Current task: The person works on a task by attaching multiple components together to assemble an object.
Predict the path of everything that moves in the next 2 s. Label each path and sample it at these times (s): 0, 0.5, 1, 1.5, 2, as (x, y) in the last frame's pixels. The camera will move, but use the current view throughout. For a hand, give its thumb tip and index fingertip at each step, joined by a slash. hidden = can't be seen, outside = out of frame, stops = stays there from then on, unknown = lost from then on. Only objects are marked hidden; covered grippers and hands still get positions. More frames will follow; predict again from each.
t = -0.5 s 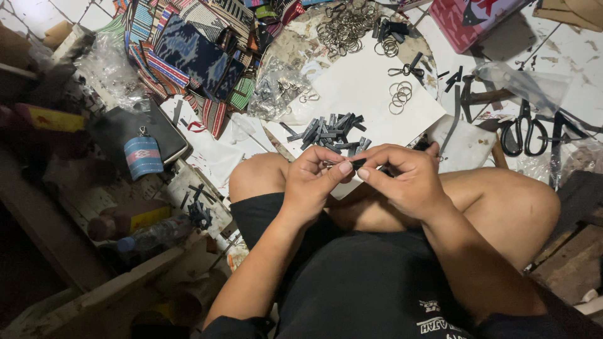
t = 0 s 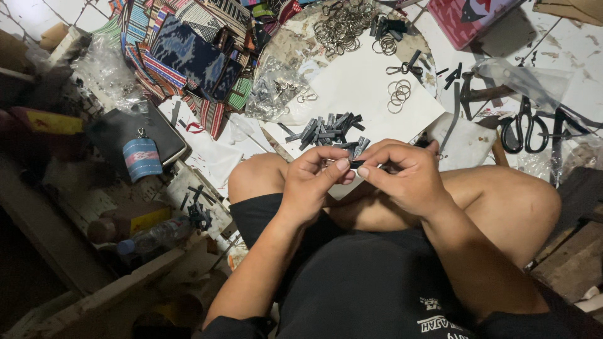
small black strap with metal clasp: (351, 165) (352, 166) (347, 164) (320, 161) (287, 173)
left hand: (344, 162)/(343, 153) (348, 169)/(342, 157) (342, 167)/(335, 156) (315, 163)/(310, 157) (283, 174)/(279, 170)
right hand: (359, 171)/(365, 170) (360, 172)/(366, 170) (362, 163)/(363, 150) (357, 129)/(359, 117) (340, 54)/(342, 35)

